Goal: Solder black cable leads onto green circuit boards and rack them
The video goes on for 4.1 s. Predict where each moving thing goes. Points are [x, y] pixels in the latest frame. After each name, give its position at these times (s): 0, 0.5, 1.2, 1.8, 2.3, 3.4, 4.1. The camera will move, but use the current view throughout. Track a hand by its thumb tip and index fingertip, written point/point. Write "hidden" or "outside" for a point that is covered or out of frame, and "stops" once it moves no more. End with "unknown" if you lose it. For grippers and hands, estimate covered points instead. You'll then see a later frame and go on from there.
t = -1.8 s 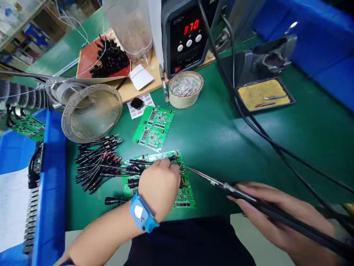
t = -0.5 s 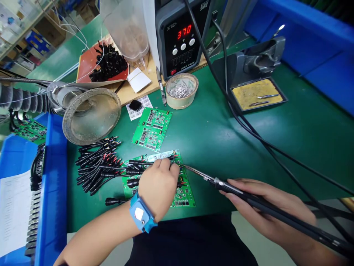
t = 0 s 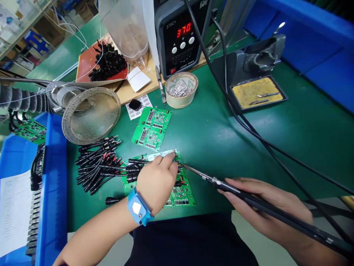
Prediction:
soldering iron: [257, 202] [257, 203] [258, 200] [262, 197] [272, 196] [238, 175] [253, 203]
black cable lead: hidden hidden hidden hidden hidden [182, 172] [175, 177]
left hand: [172, 169]/[174, 164] [172, 168]/[174, 164] [172, 165]/[173, 165] [171, 165]/[173, 165] [175, 166]/[172, 164] [196, 174]/[197, 162] [186, 176]/[186, 164]
right hand: [227, 190]/[226, 183] [227, 192]/[226, 184] [226, 191]/[226, 182] [233, 189]/[234, 178] [241, 189]/[249, 175] [202, 166]/[211, 145] [212, 183]/[224, 172]

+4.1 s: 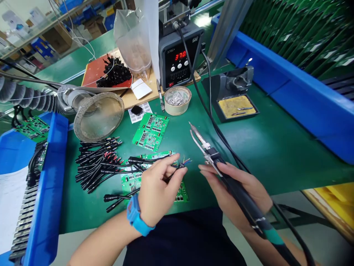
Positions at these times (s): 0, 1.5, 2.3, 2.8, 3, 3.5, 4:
soldering iron: [235, 188] [260, 215] [262, 217] stops
black cable lead: [173, 170] [180, 198] stops
left hand: [182, 169]/[182, 160] [180, 199]/[182, 197] stops
right hand: [204, 177]/[212, 163] [242, 209]/[236, 202] [248, 212]/[242, 201] [245, 214]/[236, 204] [250, 213]/[244, 202] [243, 211]/[237, 203] [250, 213]/[244, 204]

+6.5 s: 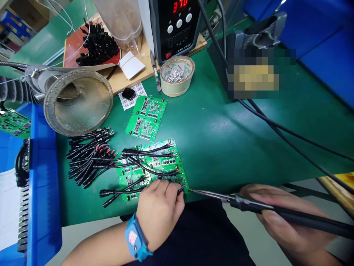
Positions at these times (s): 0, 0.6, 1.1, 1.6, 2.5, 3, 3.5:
soldering iron: hidden [268, 209] [267, 208] [271, 210] [271, 201] [265, 202] [264, 203]

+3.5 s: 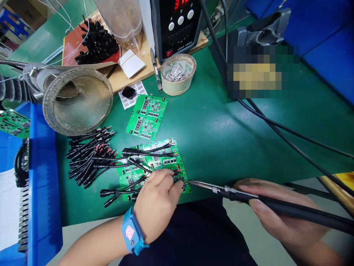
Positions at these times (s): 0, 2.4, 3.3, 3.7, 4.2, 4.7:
soldering iron: [267, 202] outside [295, 32] stops
green circuit board with leads: [164, 166] [181, 160] [190, 175] [188, 174] [186, 173] [185, 174]
left hand: [182, 187]/[183, 182] [214, 187]/[210, 173] [166, 170]/[176, 156] [161, 174]/[170, 150] [179, 137]/[177, 125] [177, 144]/[171, 136]
right hand: [247, 194]/[242, 190] outside/[316, 18] [213, 161]/[197, 159] [203, 158]/[200, 140] [194, 169]/[192, 153] [187, 173]/[189, 156]

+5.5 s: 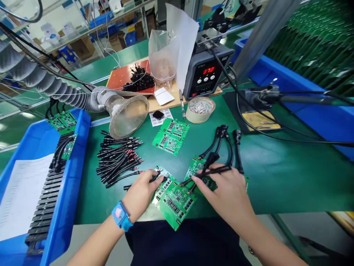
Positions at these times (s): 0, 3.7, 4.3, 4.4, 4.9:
green circuit board with leads: [173, 198] outside outside [2, 258] [18, 256]
green circuit board with leads: [68, 147] [68, 147] [68, 147] [68, 147] [3, 195]
left hand: [157, 183]/[165, 177] outside/[35, 250] outside [1, 254]/[16, 232] outside/[13, 187]
right hand: [194, 178]/[200, 176] [75, 186]/[66, 180] [65, 177]/[64, 173] [67, 174]/[67, 173] outside

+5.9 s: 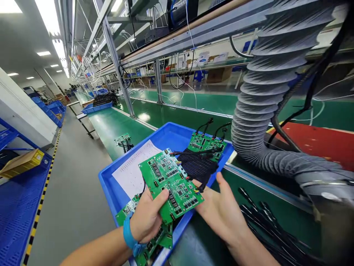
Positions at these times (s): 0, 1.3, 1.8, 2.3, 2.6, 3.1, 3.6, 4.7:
green circuit board with leads: hidden hidden hidden hidden [167, 236] [167, 236] [163, 230] [175, 197]
green circuit board with leads: [145, 235] [145, 235] [145, 235] [145, 235] [144, 229] [143, 228] [138, 217] [149, 192]
green circuit board with leads: [170, 185] [177, 226] [176, 225] [169, 212] [196, 144] [203, 146] stops
left hand: [168, 187]/[164, 169] [157, 196]/[167, 193] [161, 197]/[169, 191] [158, 194]/[160, 177] [147, 195]/[143, 195] [141, 206]/[141, 196] [137, 198]/[146, 192] [143, 178]/[145, 167]

